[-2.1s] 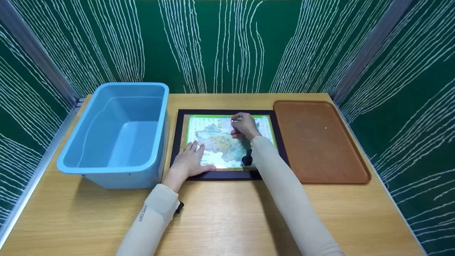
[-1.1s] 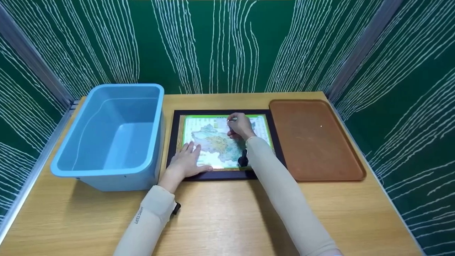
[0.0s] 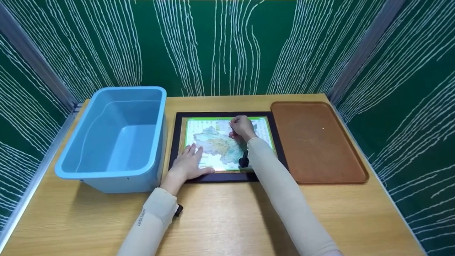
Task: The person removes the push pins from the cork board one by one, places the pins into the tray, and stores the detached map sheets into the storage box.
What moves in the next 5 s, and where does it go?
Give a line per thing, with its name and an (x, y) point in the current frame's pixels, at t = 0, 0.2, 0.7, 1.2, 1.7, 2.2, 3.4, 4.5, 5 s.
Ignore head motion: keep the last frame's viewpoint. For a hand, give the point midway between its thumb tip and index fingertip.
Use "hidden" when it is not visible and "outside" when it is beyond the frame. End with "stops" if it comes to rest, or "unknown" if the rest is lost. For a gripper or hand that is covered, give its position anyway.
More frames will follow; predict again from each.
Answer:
small metal push pin: (230, 123) (231, 123) (230, 123) (229, 125) (231, 125) (231, 124) (232, 125) (251, 123) (261, 122)
right hand: (239, 122) (239, 123) (240, 123) (238, 124) (239, 123) (240, 123) (240, 126) (260, 122) (270, 119)

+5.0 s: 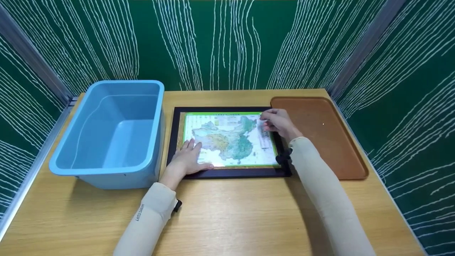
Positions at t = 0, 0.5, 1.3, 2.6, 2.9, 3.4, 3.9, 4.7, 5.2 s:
small metal push pin: (261, 117) (279, 120) (302, 124) (309, 133) stops
right hand: (270, 114) (287, 120) (313, 123) (318, 129) stops

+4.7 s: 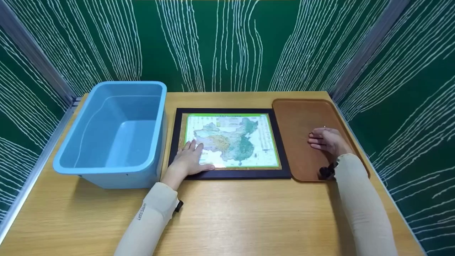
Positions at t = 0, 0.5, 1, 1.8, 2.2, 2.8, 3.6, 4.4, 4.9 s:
right hand: (321, 130) (323, 130) (321, 130) (302, 131) (292, 134) (285, 136) (286, 135) (288, 132) (282, 137)

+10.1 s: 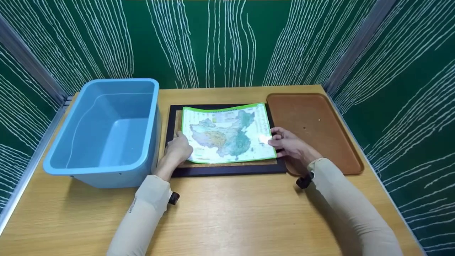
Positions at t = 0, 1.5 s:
green-bordered map sheet: (227, 135) (217, 124)
left hand: (191, 136) (178, 114)
right hand: (277, 137) (275, 127)

